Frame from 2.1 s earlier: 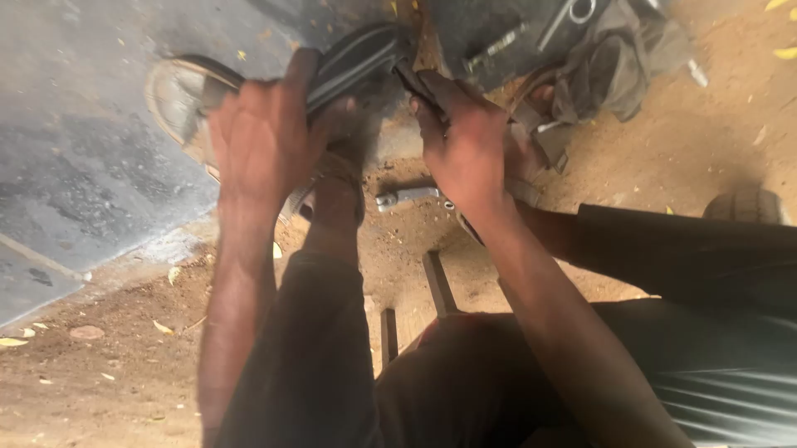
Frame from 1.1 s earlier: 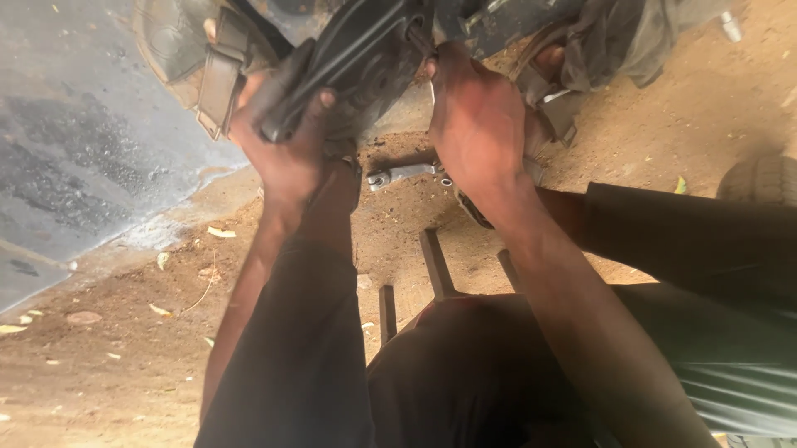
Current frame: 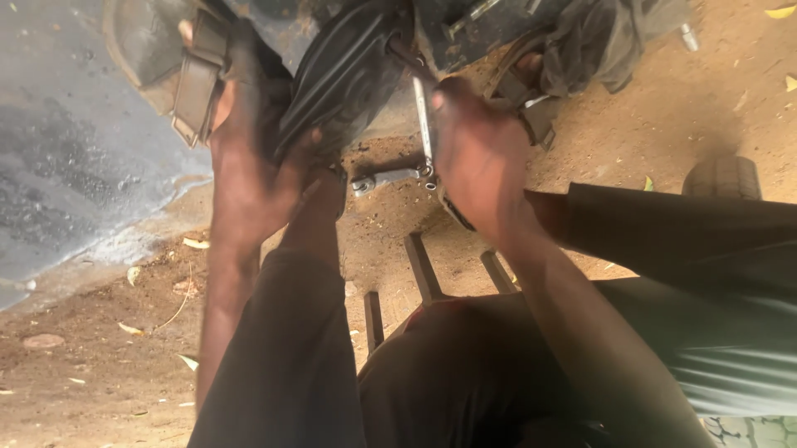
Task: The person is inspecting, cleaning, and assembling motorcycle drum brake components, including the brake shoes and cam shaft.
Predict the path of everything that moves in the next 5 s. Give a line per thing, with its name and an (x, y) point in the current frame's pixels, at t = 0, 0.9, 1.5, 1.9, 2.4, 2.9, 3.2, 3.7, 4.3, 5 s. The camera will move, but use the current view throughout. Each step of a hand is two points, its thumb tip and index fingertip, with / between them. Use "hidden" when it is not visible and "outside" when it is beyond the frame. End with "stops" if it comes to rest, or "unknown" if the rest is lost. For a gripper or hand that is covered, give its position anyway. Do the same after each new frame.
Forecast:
black drum brake backing plate: (342, 72) (386, 61) (394, 54) (375, 52) (370, 40) (354, 24) (355, 36) (389, 165) hidden outside
dark brown abrasive rod: (417, 67) (420, 73) (434, 65) (414, 94) (399, 63) (386, 47) (386, 54) (433, 217) outside outside
left hand: (308, 127)/(257, 41) (384, 44)/(355, 21) (377, 38)/(359, 22) (382, 29)/(339, 18) (384, 47)/(342, 42) (361, 17)/(327, 36) (369, 37)/(329, 41) (399, 163)/(335, 153) unknown
right hand: (446, 101)/(444, 98) (428, 83)/(424, 86) (428, 95)/(429, 92) (426, 104)/(408, 120) (403, 78)/(406, 76) (384, 55)/(387, 56) (394, 78)/(396, 78) (459, 257)/(456, 246) outside outside

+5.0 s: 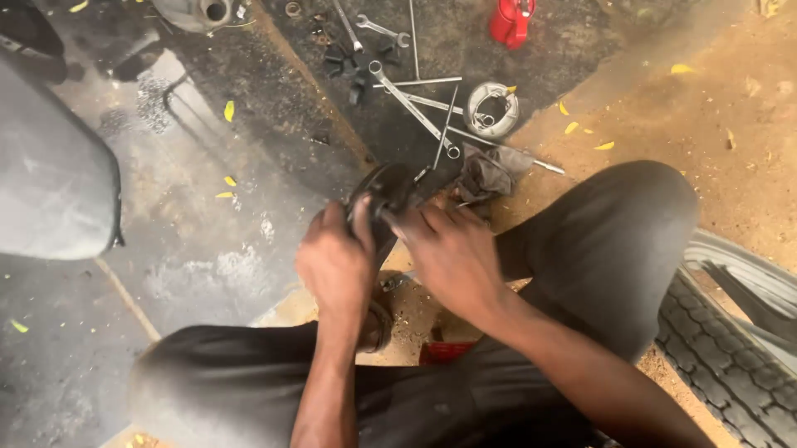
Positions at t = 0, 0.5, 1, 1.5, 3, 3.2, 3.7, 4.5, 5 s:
black drum brake backing plate: (380, 205) (395, 207) (390, 208) (413, 220) (407, 218) (399, 217) (402, 215) (396, 212) (393, 195)
dark brown abrasive rod: (392, 217) (436, 222) (423, 230) (424, 248) (426, 249) (424, 263) (413, 250) (409, 238) (401, 222)
left hand: (361, 199)/(349, 215) (370, 194)/(360, 211) (368, 210)/(352, 230) (392, 225)/(371, 234) (367, 231)/(370, 237) (360, 229)/(364, 229) (354, 221)/(364, 227) (340, 213)/(354, 225) (335, 195)/(343, 218)
right hand: (410, 231)/(405, 219) (458, 233)/(462, 250) (446, 249)/(457, 246) (432, 261)/(446, 257) (434, 253)/(443, 254) (433, 269)/(443, 270) (419, 253)/(426, 237) (412, 250)/(421, 256) (400, 234)/(412, 229)

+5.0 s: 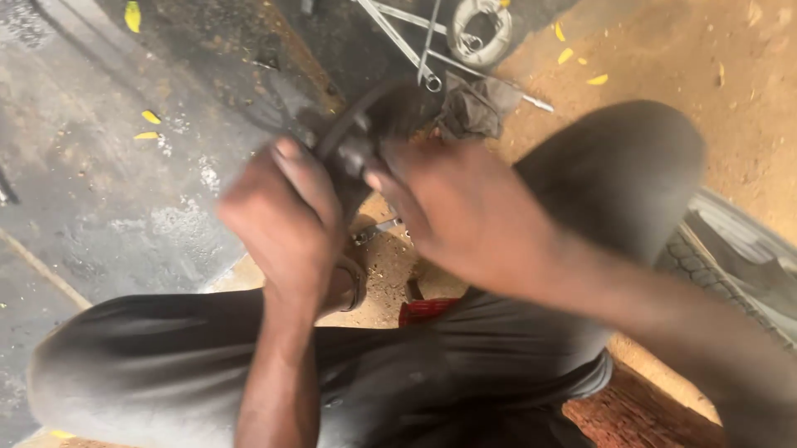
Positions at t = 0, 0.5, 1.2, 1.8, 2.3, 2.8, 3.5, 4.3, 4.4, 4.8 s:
black drum brake backing plate: (364, 137) (415, 65) (368, 65) (437, 109) (444, 122) (444, 127) (444, 129) (450, 125) (448, 122) (451, 137)
dark brown abrasive rod: (376, 168) (423, 79) (380, 75) (452, 127) (464, 128) (458, 135) (452, 145) (457, 165) (458, 164) (451, 155)
dirty grey rag: (476, 109) (476, 109) (461, 123) (449, 119) (472, 95) stops
left hand: (288, 140)/(310, 174) (406, 43)/(389, 64) (342, 40)/(343, 80) (437, 104)/(419, 115) (441, 120)/(425, 110) (441, 156)/(448, 104) (441, 153)/(449, 109) (437, 146)/(454, 105) (439, 143)/(456, 104) (444, 152)/(455, 118)
right hand: (376, 181)/(392, 175) (421, 85)/(418, 90) (449, 142)/(449, 126) (440, 135)/(427, 132) (466, 127)/(459, 122) (463, 140)/(461, 131) (455, 149)/(456, 136) (468, 160)/(457, 170) (467, 159)/(453, 165) (460, 167)/(460, 167)

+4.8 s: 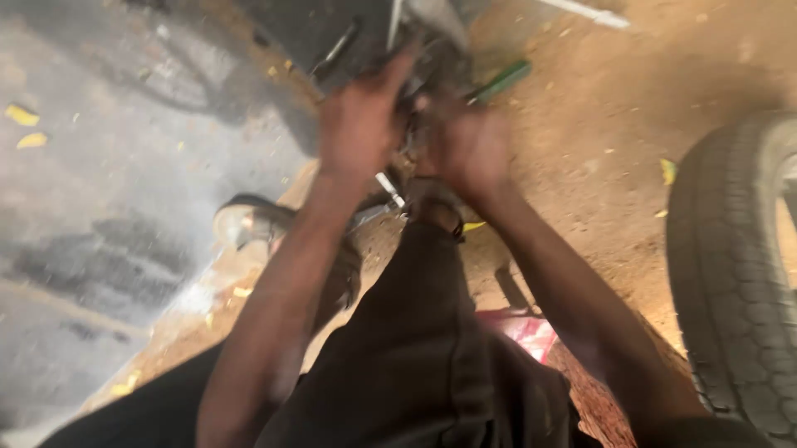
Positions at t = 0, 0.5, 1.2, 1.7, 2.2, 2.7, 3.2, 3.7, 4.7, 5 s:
black drum brake backing plate: (415, 77) (408, 64) (403, 67) (393, 70) (400, 80) (393, 71) (401, 68) (399, 74) (405, 84) (406, 78)
dark brown abrasive rod: (421, 106) (431, 115) (414, 92) (416, 107) (419, 98) (425, 101) (418, 91) (408, 100) (422, 101) (421, 122)
left hand: (409, 103)/(415, 42) (389, 92)/(399, 16) (393, 86)/(409, 30) (377, 79)/(393, 26) (396, 103)/(396, 39) (391, 95)/(390, 24) (394, 92)/(391, 26) (399, 90)/(396, 34) (394, 108)/(408, 48) (393, 111)/(404, 45)
right hand: (436, 128)/(437, 122) (438, 125)/(425, 99) (426, 94)/(422, 71) (437, 113)/(431, 108) (428, 95)/(430, 113) (443, 103)/(444, 131) (427, 86)/(428, 108) (412, 96)/(415, 92) (426, 110)/(421, 119) (428, 118)/(414, 110)

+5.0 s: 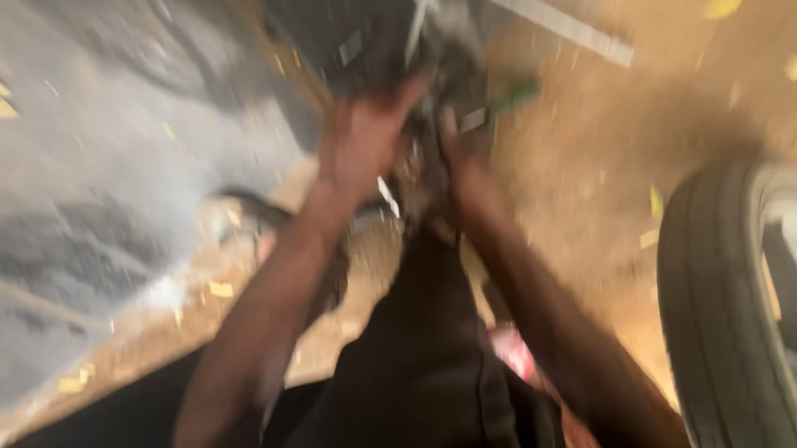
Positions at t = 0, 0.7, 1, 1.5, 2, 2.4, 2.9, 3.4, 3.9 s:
black drum brake backing plate: (423, 97) (428, 96) (431, 89) (429, 96) (416, 89) (421, 71) (410, 55) (389, 63) (392, 61)
dark brown abrasive rod: (436, 143) (449, 158) (445, 142) (445, 146) (435, 144) (441, 112) (431, 102) (475, 89) (425, 47)
left hand: (405, 127)/(428, 65) (413, 109)/(432, 63) (400, 104)/(432, 56) (409, 115)/(431, 59) (402, 86)/(419, 33) (398, 101)/(416, 33) (400, 84)/(408, 5) (389, 55)/outside (395, 53)/outside
right hand: (445, 140)/(428, 130) (457, 123)/(450, 151) (453, 119)/(449, 150) (449, 141)/(438, 132) (447, 113)/(450, 120) (435, 115)/(440, 91) (455, 121)/(458, 142) (491, 113)/(484, 78) (459, 69)/(450, 39)

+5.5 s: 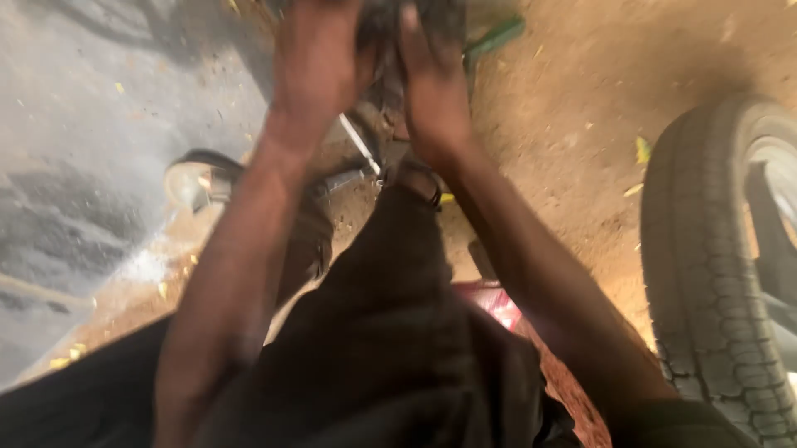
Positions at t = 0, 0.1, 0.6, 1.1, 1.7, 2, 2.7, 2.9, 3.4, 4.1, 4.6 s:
black drum brake backing plate: (380, 25) (413, 85) outside (305, 291) (306, 318) (309, 327) (334, 344) (317, 311) (357, 351) (357, 372) (314, 401)
dark brown abrasive rod: (396, 50) (429, 140) (286, 71) (276, 417) (345, 430) (317, 431) (347, 421) (319, 430) (351, 435) (399, 437) (375, 420)
left hand: (388, 105)/(402, 42) (373, 104)/(404, 60) (312, 60)/outside (295, 319)/(197, 308) (307, 332)/(197, 329) (309, 340)/(192, 341) (337, 339)/(237, 374) (308, 320)/(206, 329) (357, 336)/(254, 382) (366, 361)/(291, 407) (332, 376)/outside
right hand: (416, 124)/(430, 55) (427, 93)/(428, 48) (293, 92)/(378, 126) (267, 447)/(336, 416) outside (388, 429)/outside (371, 439)/(366, 409) (329, 447)/(339, 426) (366, 441)/(379, 441) outside outside/(411, 433)

